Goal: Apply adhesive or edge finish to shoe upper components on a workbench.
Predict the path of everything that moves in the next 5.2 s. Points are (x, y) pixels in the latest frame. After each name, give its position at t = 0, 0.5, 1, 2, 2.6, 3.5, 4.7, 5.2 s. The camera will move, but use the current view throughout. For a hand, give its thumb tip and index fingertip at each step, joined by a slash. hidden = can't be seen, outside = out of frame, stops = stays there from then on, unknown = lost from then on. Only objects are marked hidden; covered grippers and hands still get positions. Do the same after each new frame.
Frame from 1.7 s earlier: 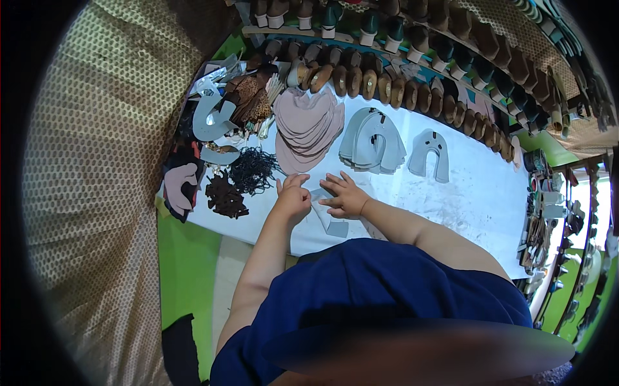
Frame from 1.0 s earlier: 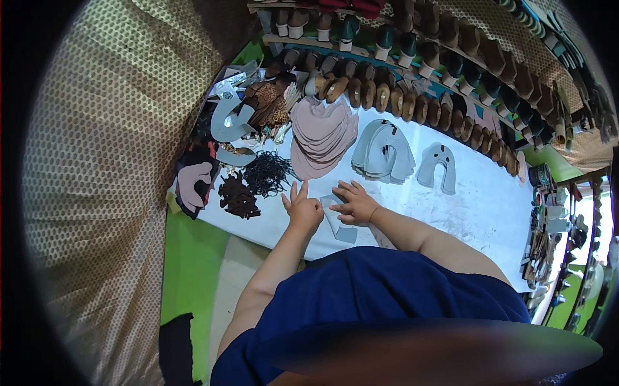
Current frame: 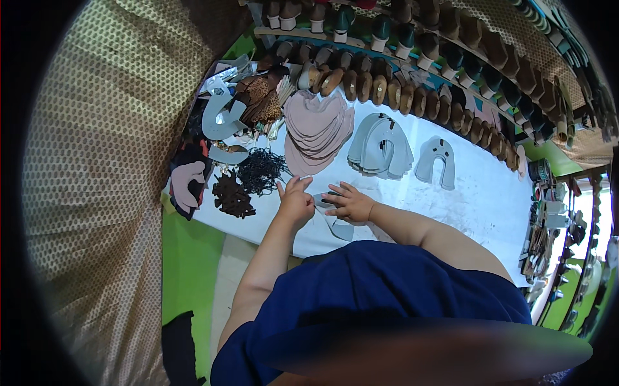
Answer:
grey U-shaped shoe upper: (326, 212) (324, 212) (324, 213) (320, 210) (312, 210) (318, 208) (312, 209) (312, 207)
small dark brown tab: hidden hidden hidden hidden hidden (222, 194) (298, 208) (319, 221)
left hand: (312, 204)/(311, 208) (312, 206)/(311, 208) (311, 209)/(308, 209) (325, 225)/(319, 205) (301, 224)/(284, 198) (224, 198)/(222, 191) (295, 215)/(295, 211) (310, 224)/(301, 204)
right hand: (340, 217)/(325, 215) (339, 209)/(330, 193) (339, 207)/(331, 193) (337, 208)/(330, 184) (337, 205)/(331, 180) (344, 200)/(340, 175) (324, 208)/(322, 197) (320, 220)/(322, 216)

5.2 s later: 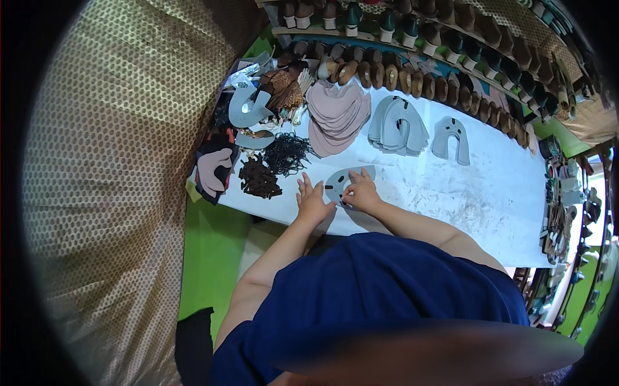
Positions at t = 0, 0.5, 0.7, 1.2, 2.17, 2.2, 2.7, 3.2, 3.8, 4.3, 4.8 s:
grey U-shaped shoe upper: (336, 189) (338, 188) (339, 188) (338, 189) (348, 188) (348, 188) (339, 189) (346, 188) stops
left hand: (335, 203)/(325, 185) (330, 216)/(319, 185) unknown
right hand: (344, 199)/(346, 196) (346, 197)/(348, 196) (347, 197)/(348, 195) (352, 209)/(345, 198) (351, 211)/(342, 197) (351, 211)/(342, 197) (349, 212)/(340, 196) (351, 212)/(342, 195) (355, 207)/(346, 194) (353, 207)/(351, 182) (353, 208)/(352, 180)

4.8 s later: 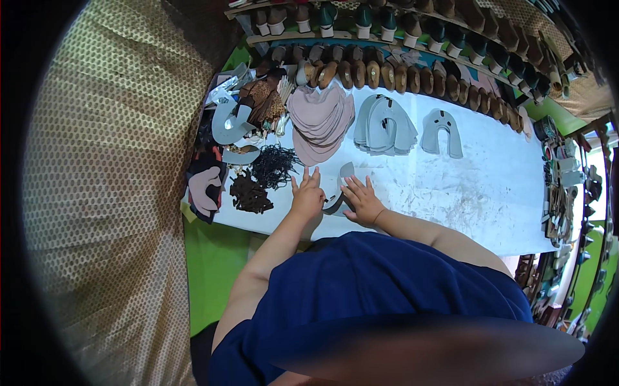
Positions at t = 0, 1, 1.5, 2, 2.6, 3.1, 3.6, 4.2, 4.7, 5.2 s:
grey U-shaped shoe upper: (338, 198) (336, 190) (330, 194) (329, 194) (332, 195) (331, 195) (328, 195) (326, 196) (327, 191) (330, 188)
left hand: (322, 198)/(321, 199) (331, 203)/(323, 179) (322, 204)/(322, 183) (316, 202)/(314, 185) (325, 194)/(324, 192) (321, 195)/(323, 195) (317, 194)/(318, 183) (314, 209)/(302, 184) (281, 217)/(257, 201) (286, 219)/(264, 199)
right hand: (346, 213)/(342, 186) (351, 184)/(360, 162) (344, 197)/(340, 177) (339, 188)/(335, 183) (338, 188)/(336, 184) (341, 187)/(335, 184) (337, 185)/(331, 170) (335, 185)/(331, 167) (337, 195)/(331, 183) (347, 206)/(343, 197)

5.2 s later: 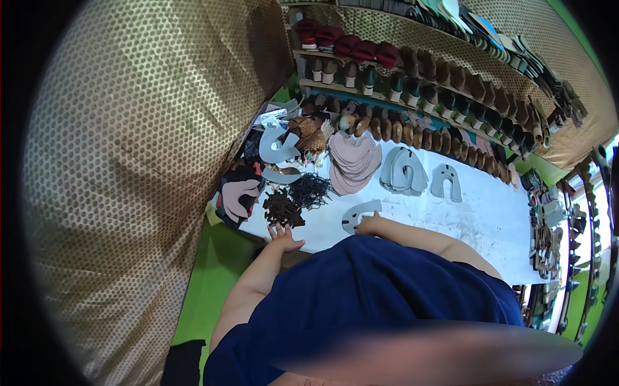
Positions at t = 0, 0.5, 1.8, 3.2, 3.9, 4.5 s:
right hand: (363, 238)/(359, 232) (354, 241)/(345, 230) (347, 243)/(354, 223) (350, 232)/(353, 223) (353, 239)/(350, 223) (354, 235)/(347, 221)

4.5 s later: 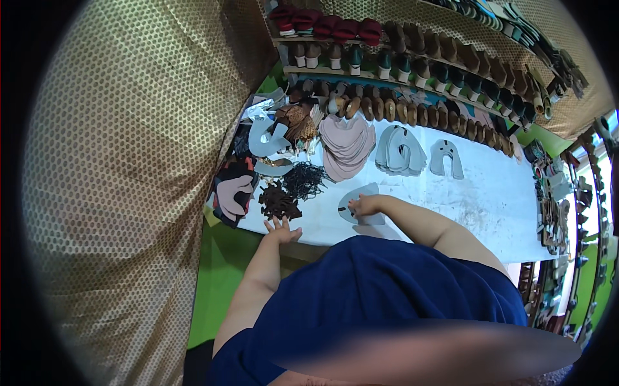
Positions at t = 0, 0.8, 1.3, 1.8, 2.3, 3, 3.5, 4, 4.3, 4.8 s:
grey U-shaped shoe upper: (346, 207) (349, 205) (347, 207) (377, 200) (446, 190) (445, 153) (441, 152) (445, 152) (445, 153) (447, 148)
small dark brown tab: hidden (351, 199) hidden hidden hidden (443, 151) stops
small dark brown tab: hidden (354, 212) hidden hidden hidden (449, 156) hidden hidden hidden (453, 152)
left hand: (304, 230)/(284, 215) (306, 230)/(285, 213) (306, 231)/(287, 212) (283, 201)/(277, 200) (359, 200)/(354, 175) unknown
right hand: (356, 221)/(347, 207) (358, 225)/(354, 217) (350, 205)/(346, 200) (388, 195)/(387, 192) (449, 192)/(450, 189) (446, 160)/(447, 158) (443, 149)/(444, 148) (431, 157)/(443, 145) (430, 157)/(442, 146) (406, 142)/(405, 136)

